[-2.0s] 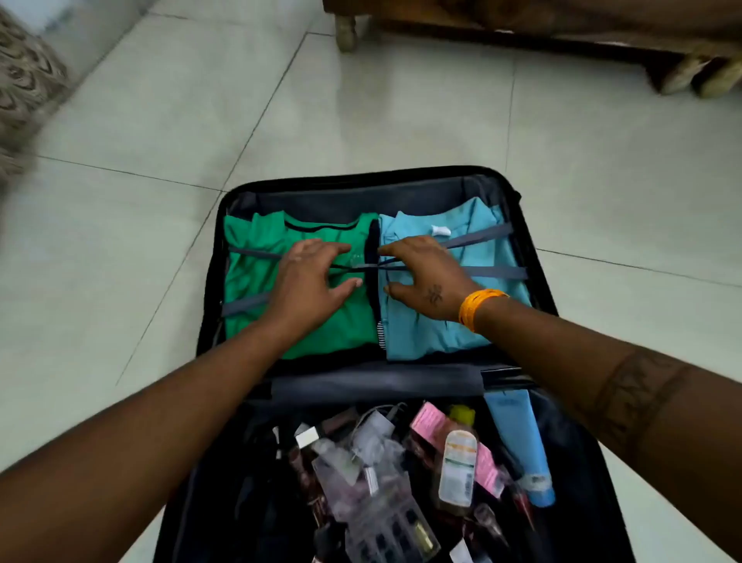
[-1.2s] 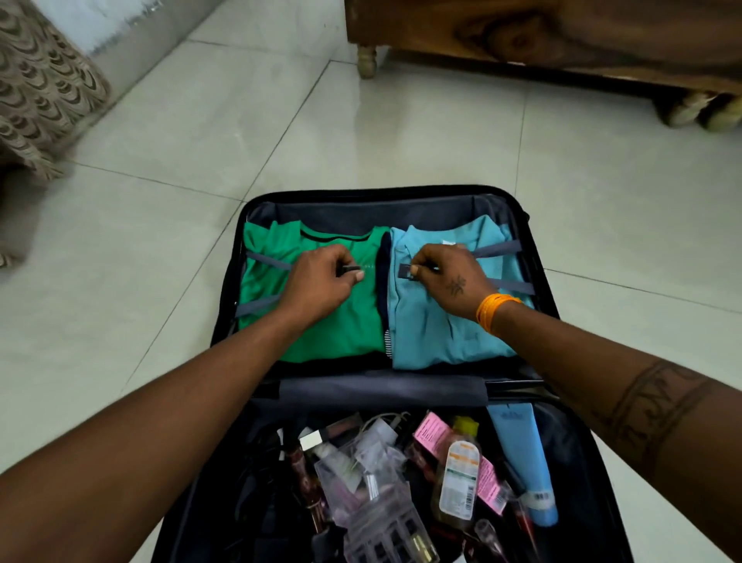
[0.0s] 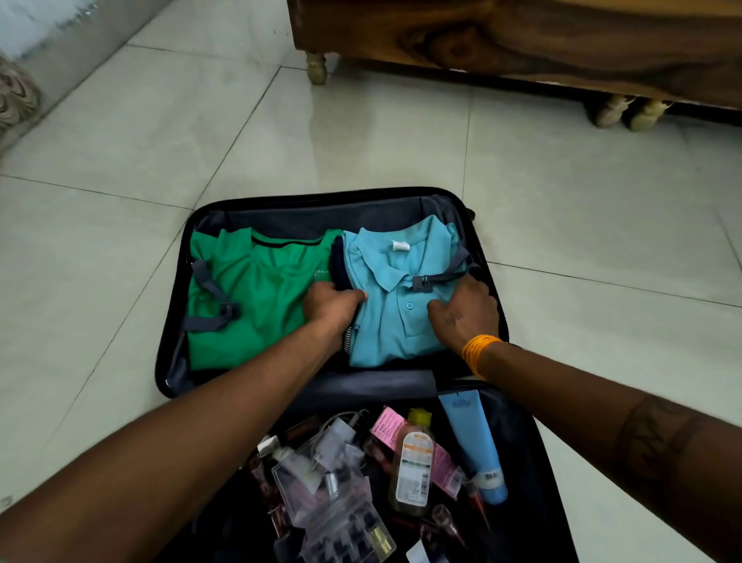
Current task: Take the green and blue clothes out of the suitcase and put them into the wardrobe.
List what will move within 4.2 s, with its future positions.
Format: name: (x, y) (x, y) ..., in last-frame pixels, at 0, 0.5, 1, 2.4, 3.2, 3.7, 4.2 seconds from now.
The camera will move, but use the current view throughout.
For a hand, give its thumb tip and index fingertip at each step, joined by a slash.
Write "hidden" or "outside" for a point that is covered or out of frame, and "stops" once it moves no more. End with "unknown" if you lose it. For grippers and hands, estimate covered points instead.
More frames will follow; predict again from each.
left hand: (366, 294)/(352, 295) (364, 287)/(354, 280) (363, 296)/(355, 280) unknown
right hand: (436, 301)/(460, 294) (410, 291)/(433, 294) (408, 300)/(421, 300) unknown

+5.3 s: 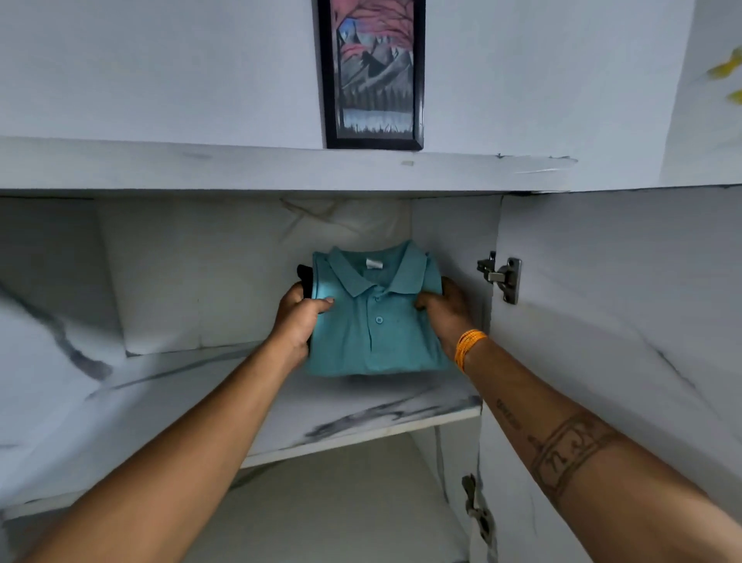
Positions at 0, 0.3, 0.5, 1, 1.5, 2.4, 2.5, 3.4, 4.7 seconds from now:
folded light blue polo shirt stack: (376, 313) (377, 348) (370, 350) (374, 348) stops
left hand: (332, 308)/(328, 295) (342, 340)/(327, 326) (339, 342)/(330, 330) (333, 331)/(313, 309) (173, 423)/(176, 408) unknown
right hand: (417, 302)/(414, 289) (412, 322)/(420, 309) (416, 330)/(416, 318) (382, 316)/(385, 306) (255, 374)/(245, 381) unknown

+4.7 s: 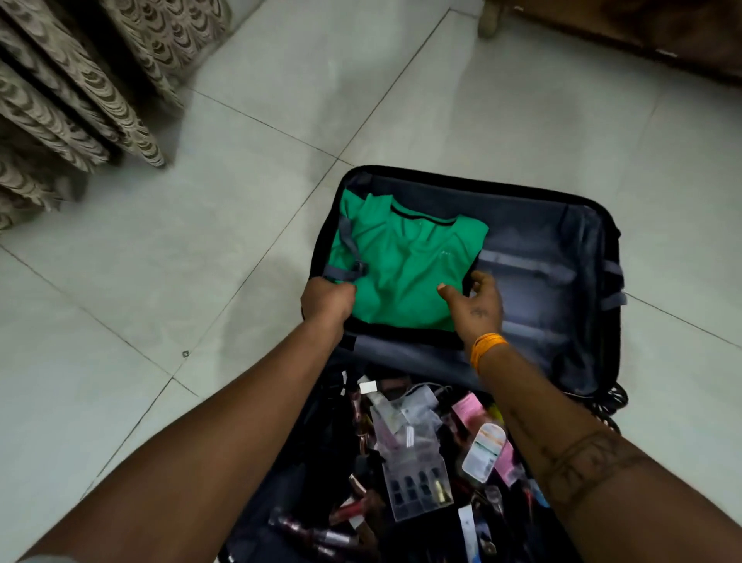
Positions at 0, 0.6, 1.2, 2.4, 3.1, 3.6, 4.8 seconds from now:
left hand: (350, 290)/(340, 291) (371, 268)/(357, 279) (374, 272)/(367, 261) unknown
right hand: (438, 285)/(464, 277) (429, 274)/(445, 280) (438, 266)/(447, 262) unknown

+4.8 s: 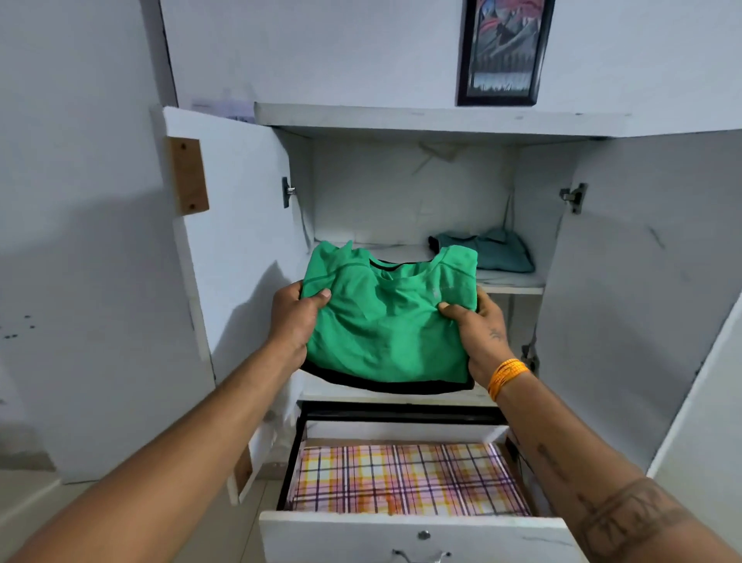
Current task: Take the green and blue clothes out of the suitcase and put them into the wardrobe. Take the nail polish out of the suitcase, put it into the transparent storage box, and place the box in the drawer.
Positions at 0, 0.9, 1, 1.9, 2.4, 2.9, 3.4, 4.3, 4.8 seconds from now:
folded green shirt stack: (390, 319) (366, 238) (361, 248) (359, 245) (359, 245) (359, 245) hidden hidden hidden
left hand: (328, 294)/(331, 286) (325, 229)/(324, 230) (322, 234)/(320, 234) (341, 229)/(335, 220) (309, 301)/(309, 297) outside unknown
right hand: (442, 309)/(448, 288) (393, 233)/(393, 227) (390, 243)/(393, 240) (394, 235)/(394, 227) (360, 300)/(354, 296) (229, 500)/(213, 506) unknown

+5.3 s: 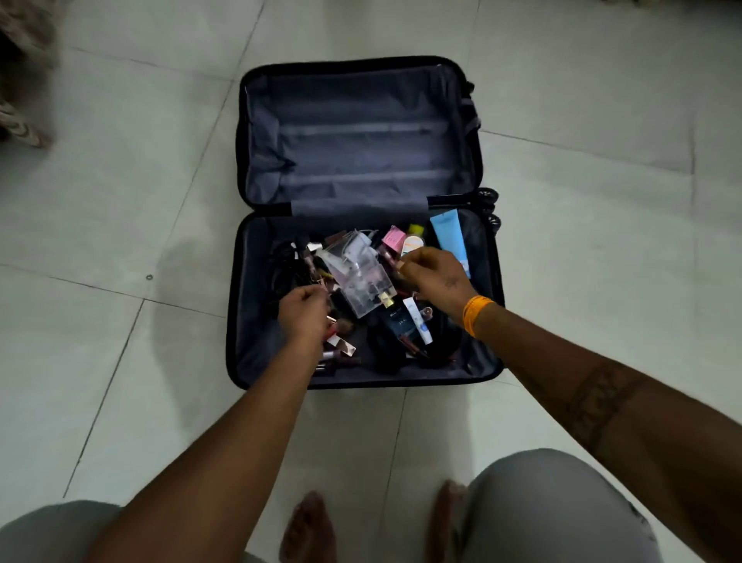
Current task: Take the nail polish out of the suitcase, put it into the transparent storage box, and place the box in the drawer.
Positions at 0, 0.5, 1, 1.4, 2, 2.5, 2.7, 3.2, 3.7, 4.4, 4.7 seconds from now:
transparent storage box: (358, 274) (353, 274) (391, 254) (521, 266) (530, 293) stops
small pink nail polish bottle: hidden hidden (428, 293) (428, 293) (428, 293) (428, 293) (428, 293) (428, 293) (428, 293) (422, 289) (405, 300)
left hand: (325, 293)/(332, 290) (348, 277)/(343, 272) (382, 262)/(372, 244) (512, 268)/(505, 249) (512, 304)/(500, 268) (514, 317)/(497, 269) (494, 306)/(487, 265) (432, 266)/(434, 257) (387, 290)/(390, 284) (397, 287)/(401, 282) (360, 289)/(362, 285)
right hand: (395, 265)/(397, 265) (366, 259)/(376, 273) (413, 240)/(414, 247) (551, 262)/(545, 270) (556, 287)/(552, 295) (549, 296)/(556, 295) (555, 291)/(563, 283) (469, 275)/(468, 264) (430, 312)/(426, 301) (418, 295)/(435, 290) (403, 303)/(418, 298)

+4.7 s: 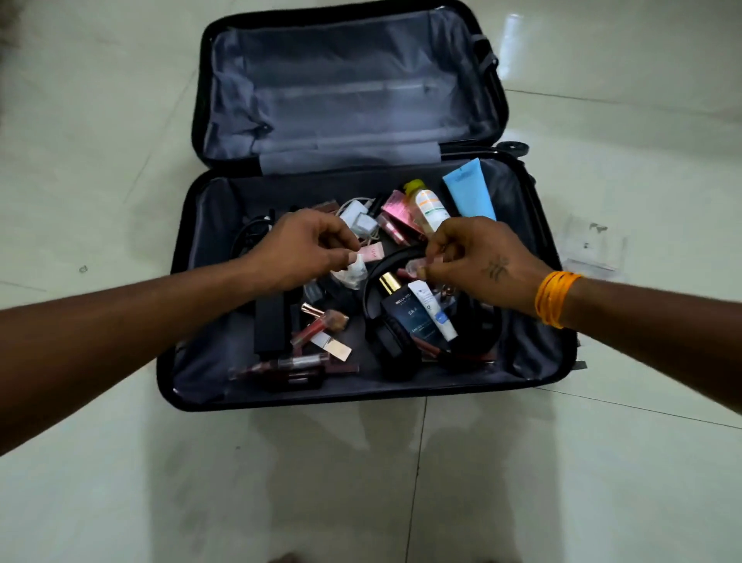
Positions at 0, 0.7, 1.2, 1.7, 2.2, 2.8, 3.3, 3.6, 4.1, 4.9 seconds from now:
small pink nail polish bottle: (417, 268) (351, 275) (319, 314) (303, 327) (306, 305) (304, 301) (409, 277) (614, 215) (708, 267) (655, 268)
red nail polish bottle with clear cap: (308, 332) (313, 325) (279, 292) (247, 299) (238, 311) (283, 300) (324, 291) (496, 229) (603, 223) (593, 251)
pale pink nail polish bottle with clear cap: (301, 362) (301, 362) (301, 362) (306, 353) (311, 341) (289, 308) (383, 279) (566, 232) (666, 256) (624, 261)
slim nail polish bottle with green end: (250, 370) (250, 370) (250, 370) (250, 370) (250, 370) (256, 368) (290, 296) (455, 227) (580, 221) (582, 245)
left hand: (353, 260)/(355, 253) (318, 324)/(312, 321) (285, 301)/(285, 283) (244, 307)/(234, 299) (232, 315)/(224, 270) (242, 377)/(245, 361) (334, 329)/(326, 310) (495, 271)/(487, 249) (612, 255)/(603, 239) (590, 269)/(586, 256)
right hand: (415, 271)/(437, 264) (335, 283)/(337, 296) (309, 328)/(312, 324) (277, 351)/(294, 339) (277, 328)/(279, 319) (281, 309)/(292, 310) (382, 281)/(399, 292) (560, 222)/(561, 233) (677, 255)/(679, 253) (627, 261)/(638, 255)

